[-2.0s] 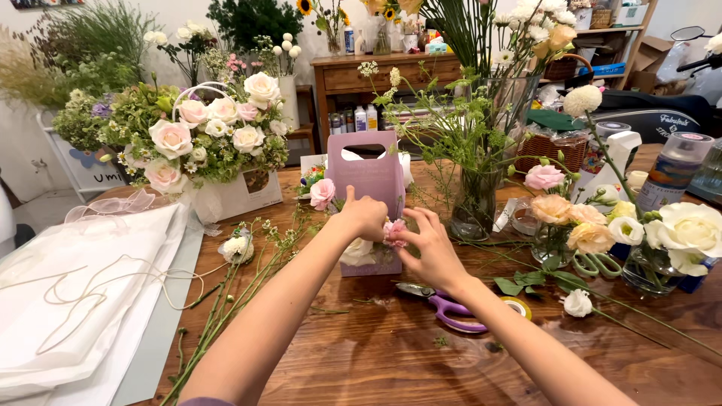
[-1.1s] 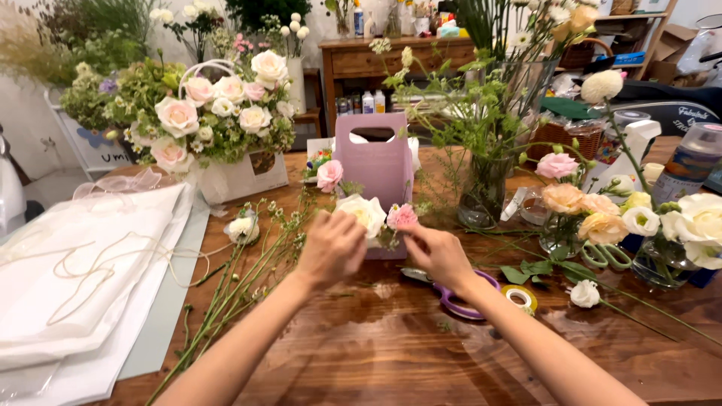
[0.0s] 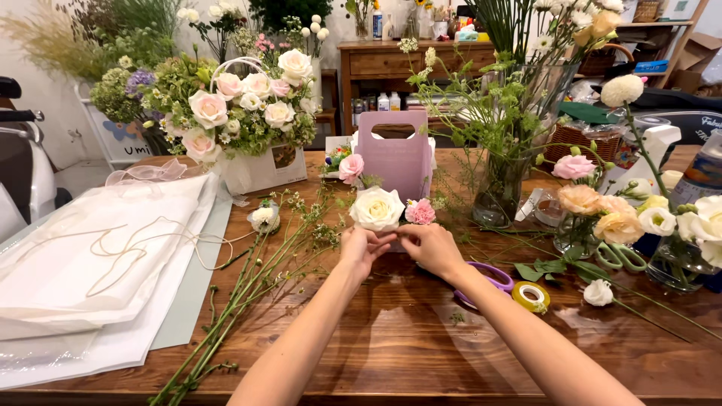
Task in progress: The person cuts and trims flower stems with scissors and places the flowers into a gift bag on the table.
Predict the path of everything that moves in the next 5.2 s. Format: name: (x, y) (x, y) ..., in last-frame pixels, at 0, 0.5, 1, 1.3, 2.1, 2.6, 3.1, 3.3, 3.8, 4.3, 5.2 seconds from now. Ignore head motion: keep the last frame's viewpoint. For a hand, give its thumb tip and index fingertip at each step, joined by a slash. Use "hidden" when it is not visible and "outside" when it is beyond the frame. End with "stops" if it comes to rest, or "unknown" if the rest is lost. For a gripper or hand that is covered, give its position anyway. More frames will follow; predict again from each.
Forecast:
pink carnation: (420, 212) (419, 210) (414, 213) (423, 214) (428, 218) (429, 219) (429, 220) (430, 222) (430, 221) (425, 211) (421, 206)
left hand: (376, 243)/(371, 222) (402, 238)/(396, 237) (400, 232)/(395, 235) (398, 241)/(394, 241) (404, 243)/(401, 243) (403, 241)/(401, 243) (404, 242)/(402, 243) (405, 241)/(403, 242) (407, 241)/(405, 243) (398, 241)/(393, 236) (393, 238)/(388, 232)
right hand: (404, 240)/(396, 235) (423, 230)/(412, 222) (416, 205)/(408, 202) (403, 188)/(394, 191) (410, 216)/(410, 208) (408, 219)/(404, 211) (411, 228)/(407, 216) (408, 227)/(404, 214) (414, 223)/(408, 213) (410, 195)/(403, 196) (412, 232)/(401, 225)

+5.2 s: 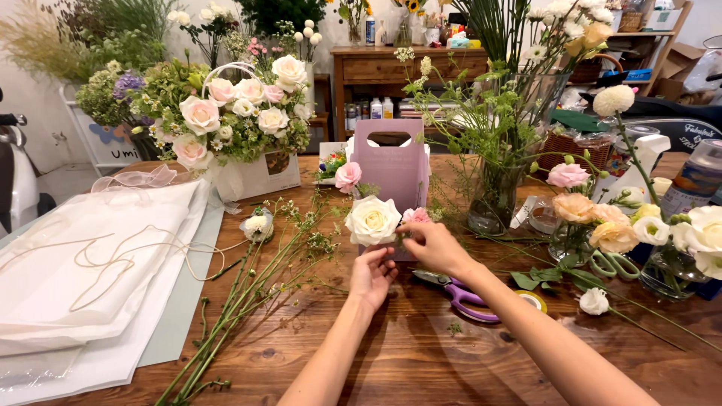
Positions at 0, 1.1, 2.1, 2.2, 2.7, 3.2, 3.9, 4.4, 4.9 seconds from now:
purple-handled scissors: (463, 297) (463, 297) (463, 297) (463, 297) (463, 297) (463, 297) (464, 297) (423, 292) (300, 285)
left hand: (386, 250)/(381, 244) (359, 252)/(358, 247) (348, 311)/(349, 277) (347, 311)/(349, 277) (347, 313)/(352, 275) (347, 314)/(352, 275) (264, 239)/(262, 246) (280, 238)/(278, 244) (279, 235)/(280, 238)
right hand: (406, 245)/(395, 237) (418, 223)/(405, 214) (436, 327)/(426, 301) (436, 327)/(424, 300) (440, 331)/(427, 301) (440, 330)/(430, 298) (473, 313)/(469, 289) (416, 304)/(414, 286) (278, 305)/(303, 278)

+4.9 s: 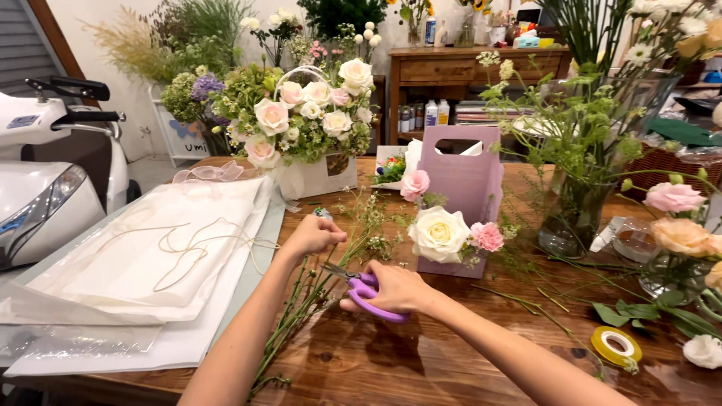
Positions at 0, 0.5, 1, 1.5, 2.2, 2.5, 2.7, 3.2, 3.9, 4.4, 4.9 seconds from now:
purple-handled scissors: (364, 290) (383, 305) (534, 322) (533, 323) (555, 308) (616, 312) (618, 317) (610, 308) (610, 303) (605, 301) (603, 301)
small sprig with tiny white flowers: (350, 220) (373, 225) (431, 224) (409, 232) (473, 260) (508, 263) (512, 268) (510, 270) (513, 261) stops
left hand: (341, 236)/(342, 238) (368, 240)/(364, 238) (433, 252)/(431, 256) (421, 253)/(419, 254) (454, 271)/(451, 266) (477, 278)/(480, 276) (482, 284)/(485, 282) (481, 285)/(483, 283) (492, 290)/(490, 290) (495, 286)/(493, 287) (489, 288)/(487, 287)
right hand: (342, 307)/(364, 282) (376, 318)/(377, 290) (517, 343)/(523, 309) (527, 335)/(520, 302) (528, 327)/(532, 316) (591, 293)/(584, 318) (590, 303)/(584, 326) (581, 300)/(582, 321) (570, 297)/(581, 313) (564, 294)/(578, 310) (564, 298)/(584, 310)

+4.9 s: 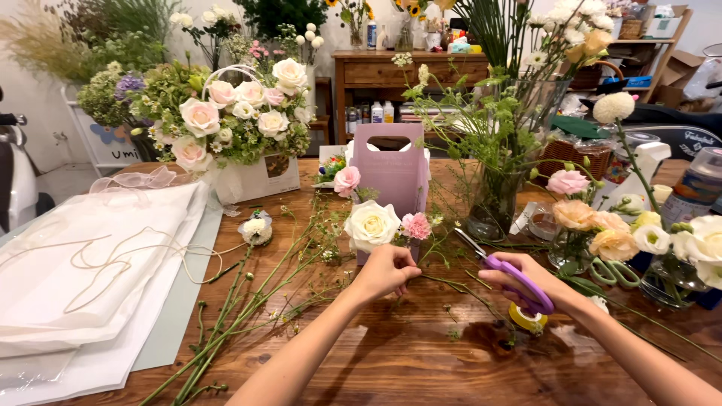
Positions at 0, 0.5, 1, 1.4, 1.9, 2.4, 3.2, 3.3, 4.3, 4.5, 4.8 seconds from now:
purple-handled scissors: (505, 273) (499, 293) (498, 301) (454, 296) (452, 300) (457, 298) (465, 300) stops
small sprig with tiny white flowers: (432, 246) (336, 220) (335, 221) (371, 234) (399, 247) (372, 230) (351, 187) (352, 188) (357, 204) stops
left hand: (416, 272)/(415, 272) (347, 239)/(346, 246) (348, 239)/(347, 248) (377, 251)/(377, 256) (401, 262)/(401, 267) (382, 249)/(384, 253) (360, 191)/(356, 190) (359, 194)/(355, 193) (363, 204)/(356, 210) (358, 211)/(354, 216) (359, 211)/(350, 215)
right hand: (478, 275)/(495, 284) (477, 303)/(481, 298) (476, 316)/(489, 304) (431, 318)/(445, 288) (430, 324)/(443, 287) (441, 320)/(453, 288) (391, 187)/(380, 188) (383, 203)/(374, 203) (376, 228)/(371, 225) (379, 229)/(381, 228) (378, 229)/(384, 225)

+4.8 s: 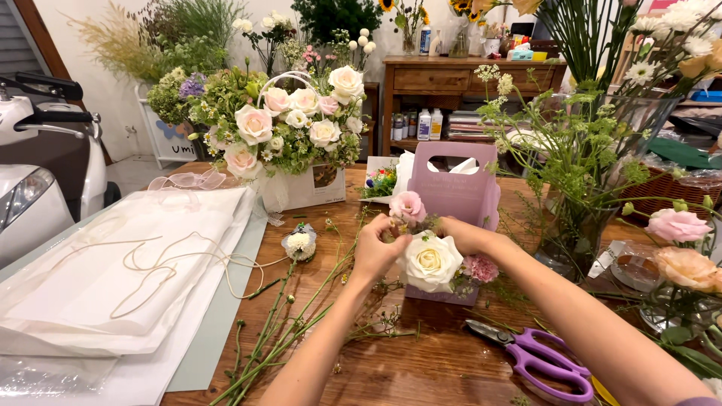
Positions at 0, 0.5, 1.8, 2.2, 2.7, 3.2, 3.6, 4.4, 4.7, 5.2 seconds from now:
left hand: (414, 239)/(404, 241) (396, 231)/(405, 230) (373, 208)/(389, 212) (380, 228)/(385, 221) (392, 231)/(387, 225) (398, 234)/(397, 224) (378, 233)/(381, 221) (388, 241)/(401, 225) (390, 220)/(406, 218) (396, 230)/(395, 221)

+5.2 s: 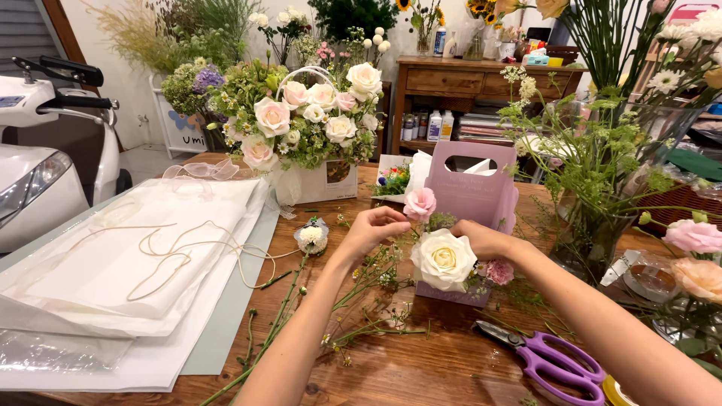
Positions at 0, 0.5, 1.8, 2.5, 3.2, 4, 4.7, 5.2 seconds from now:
left hand: (408, 226)/(406, 217) (417, 225)/(415, 219) (387, 228)/(391, 221) (387, 229)/(391, 222) (388, 231)/(392, 224) (386, 225)/(390, 219) (377, 247)/(384, 238) (397, 345)/(384, 308)
right hand: (442, 261)/(445, 256) (443, 261)/(448, 257) (442, 262)/(447, 255) (445, 257)/(450, 255) (444, 255)/(450, 254) (449, 258)/(452, 253) (465, 279)/(456, 271) (491, 374)/(469, 355)

